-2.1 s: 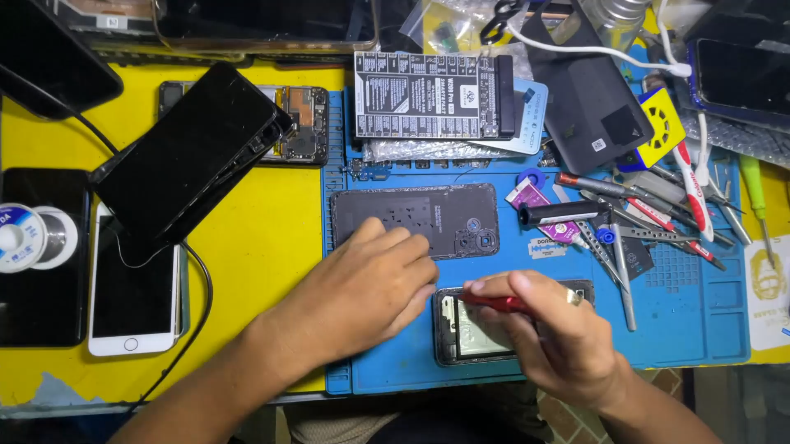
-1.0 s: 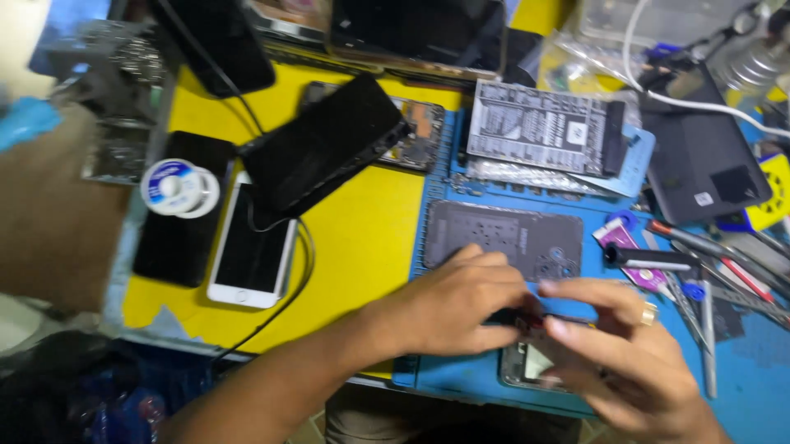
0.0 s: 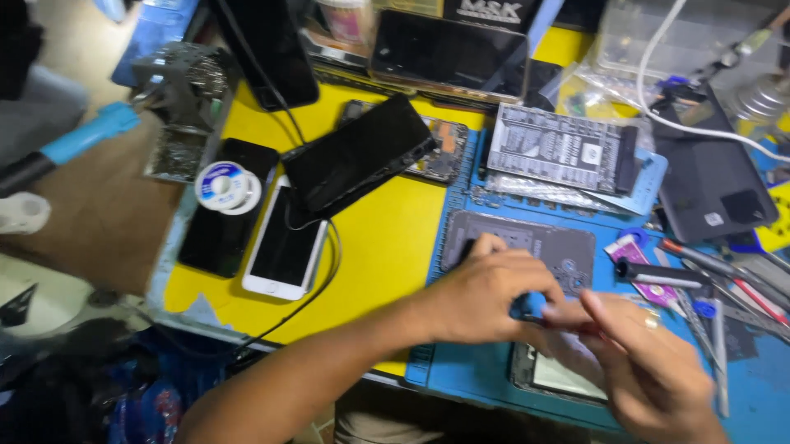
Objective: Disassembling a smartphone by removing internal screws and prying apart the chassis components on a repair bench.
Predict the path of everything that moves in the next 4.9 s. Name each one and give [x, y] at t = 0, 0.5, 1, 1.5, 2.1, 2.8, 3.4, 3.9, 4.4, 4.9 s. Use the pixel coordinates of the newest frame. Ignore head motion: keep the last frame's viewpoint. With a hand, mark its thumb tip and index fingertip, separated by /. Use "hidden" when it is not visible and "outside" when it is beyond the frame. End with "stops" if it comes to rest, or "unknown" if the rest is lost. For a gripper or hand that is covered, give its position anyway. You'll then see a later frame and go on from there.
red precision screwdriver: [583, 327] [594, 339] [579, 325] [580, 335] [609, 382] [592, 390] [585, 382] [604, 388] [627, 395] [611, 396]
left hand: [557, 349]/[556, 314] [531, 324]/[517, 310] [524, 329]/[516, 311] [530, 312]/[514, 330] [557, 321]/[537, 317] [527, 264]/[517, 276] [557, 377]/[585, 381] [568, 362]/[586, 362] [556, 365]/[551, 352] [543, 356]/[530, 356]
right hand: [594, 333]/[582, 289] [591, 346]/[584, 307] [575, 348]/[604, 309] [568, 369]/[603, 334] [617, 391]/[648, 374] [563, 403]/[579, 399] [564, 406]/[572, 386] [644, 398]/[594, 361] [627, 412]/[590, 395] [589, 419]/[590, 415]

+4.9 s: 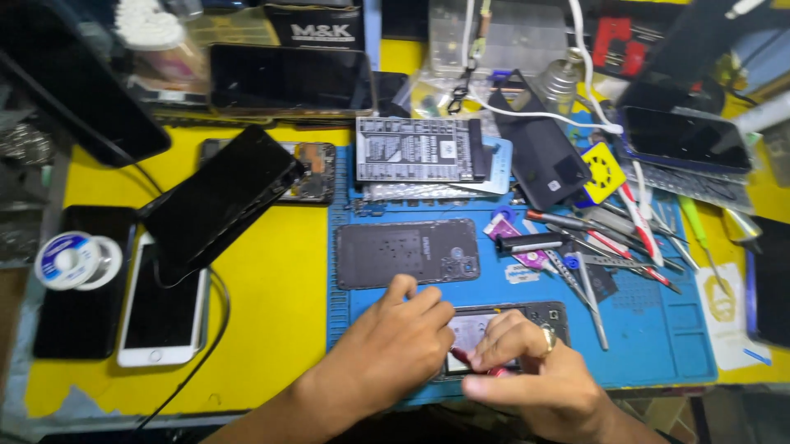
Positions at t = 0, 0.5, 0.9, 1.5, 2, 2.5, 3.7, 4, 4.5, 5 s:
red precision screwdriver: [484, 366] [467, 359] [464, 355] [530, 287] [473, 339] [465, 339] [481, 342] [486, 343] [502, 355] [532, 313]
left hand: [442, 345]/[432, 348] [442, 338]/[434, 347] [441, 340]/[433, 350] [451, 341]/[441, 338] [386, 252]/[379, 246] [431, 333]/[417, 328] [435, 350]/[423, 339] [438, 338]/[419, 337] [437, 332]/[420, 333] [433, 338]/[422, 347]
right hand: [471, 394]/[468, 391] [476, 392]/[473, 379] [491, 400]/[476, 360] [516, 305]/[538, 259] [472, 350]/[480, 320] [463, 349]/[469, 324] [457, 392]/[450, 341] [491, 363]/[459, 363] [515, 363]/[469, 371] [470, 377]/[468, 359]

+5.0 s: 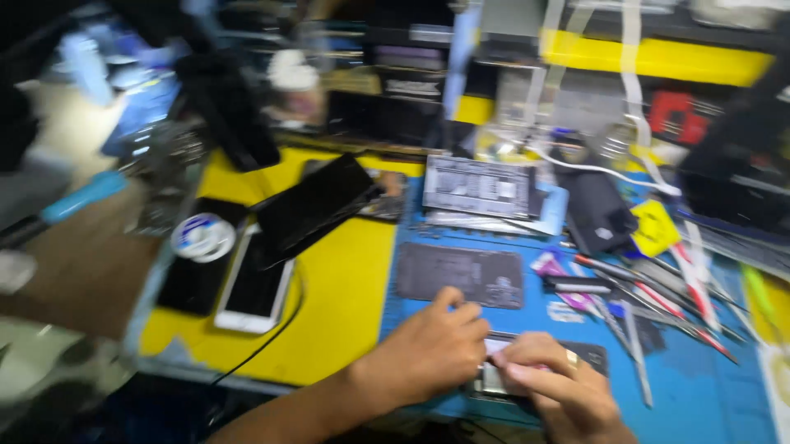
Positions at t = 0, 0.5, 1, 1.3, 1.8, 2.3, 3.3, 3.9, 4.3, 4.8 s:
red precision screwdriver: [573, 342] [598, 321] [607, 322] [605, 319] [609, 317] [608, 318] [609, 324] [604, 322] [593, 324] [587, 329]
black charging cable: [302, 290] [302, 290] [302, 290] [302, 290] [305, 274] [314, 258] [315, 265] stops
detached black phone screen assembly: [315, 207] [315, 207] [315, 207] [315, 207] [315, 207] [315, 190] stops
left hand: [475, 356]/[463, 362] [439, 297]/[453, 312] [378, 201]/[378, 208] [256, 155]/[245, 189] [262, 177]/[254, 201] [237, 177]/[219, 191] [265, 85]/[173, 54] [233, 96]/[177, 74] [618, 323]/[596, 336] unknown
right hand: [508, 389]/[508, 369] [604, 330]/[636, 315] [621, 327]/[650, 305] [628, 327]/[651, 298] [624, 316]/[629, 300] [627, 328]/[650, 299] [627, 327]/[651, 302] [619, 325]/[656, 284] [602, 332]/[636, 299] [589, 343]/[618, 308]

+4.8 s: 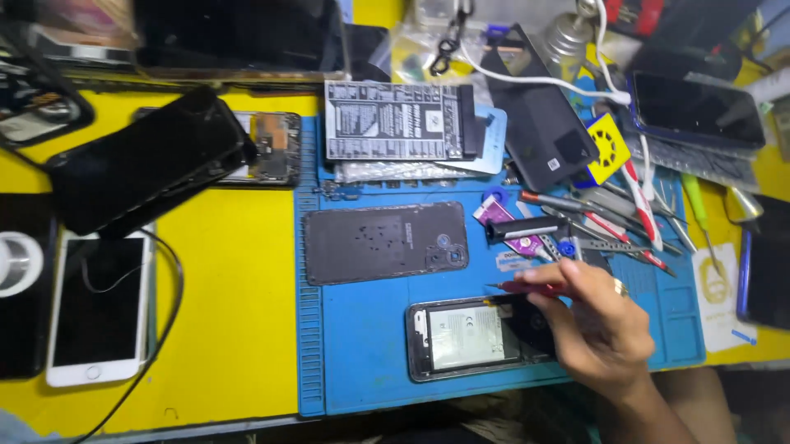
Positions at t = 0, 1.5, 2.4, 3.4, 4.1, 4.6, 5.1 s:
red precision screwdriver: [533, 287] [443, 365] [434, 370] [475, 369] [465, 350] [465, 374] [449, 396]
right hand: [535, 299]/[569, 262] [445, 401]/[437, 385] [456, 390]/[427, 360] [499, 388]/[496, 379] [469, 359]/[481, 340] [473, 383]/[479, 367] [471, 409]/[462, 398]

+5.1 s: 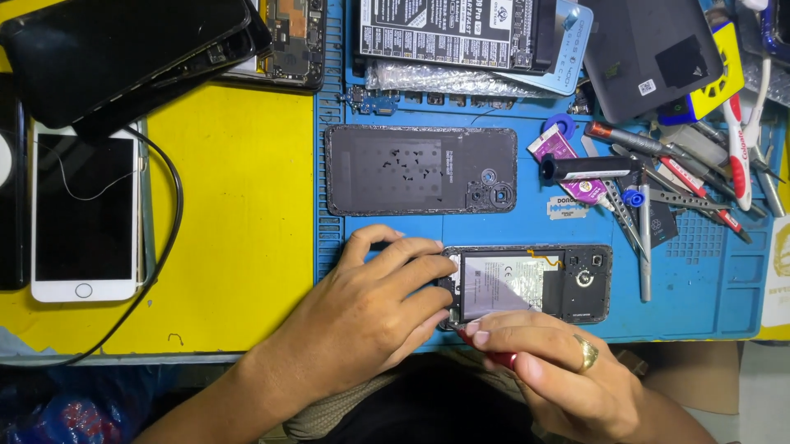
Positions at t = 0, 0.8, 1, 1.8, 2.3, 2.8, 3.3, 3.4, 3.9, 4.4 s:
red precision screwdriver: [496, 354] [491, 363] [493, 365] [502, 373] [509, 369] [511, 351] [512, 346] [511, 346] [528, 383] [515, 371]
left hand: [448, 311]/[437, 304] [446, 341]/[460, 325] [460, 359]/[478, 340] [445, 337]/[444, 324] [452, 318]/[435, 333] [467, 327]/[452, 339] [439, 282]/[427, 299] [411, 253]/[409, 265] [402, 161]/[386, 161] [435, 252]/[423, 247]
right hand: [517, 369]/[519, 360] [497, 395]/[486, 380] [491, 418]/[480, 374] [497, 402]/[480, 393] [503, 398]/[500, 397] [526, 376]/[541, 375] [530, 362]/[551, 359] [528, 366]/[549, 360] [520, 407]/[501, 398] [521, 417]/[508, 408]

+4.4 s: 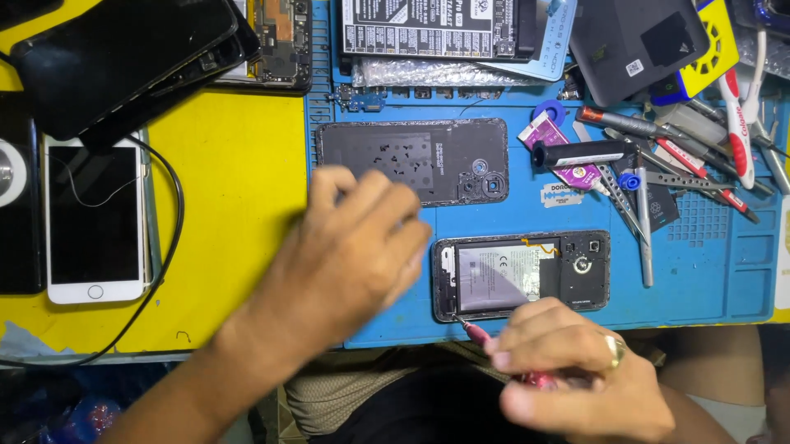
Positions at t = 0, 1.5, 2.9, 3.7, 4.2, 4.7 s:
red precision screwdriver: [506, 356] [521, 382] [512, 360] [669, 310] [760, 281] [778, 247]
left hand: [427, 244]/[414, 239] [465, 253]/[456, 241] [456, 317]/[434, 325] [467, 338]/[433, 333] [475, 335]/[435, 335] [450, 330]/[423, 317]
right hand: [513, 402]/[498, 392] [519, 419]/[489, 404] [509, 388]/[506, 380] outside/[561, 421] [717, 288]/outside [741, 249]/outside

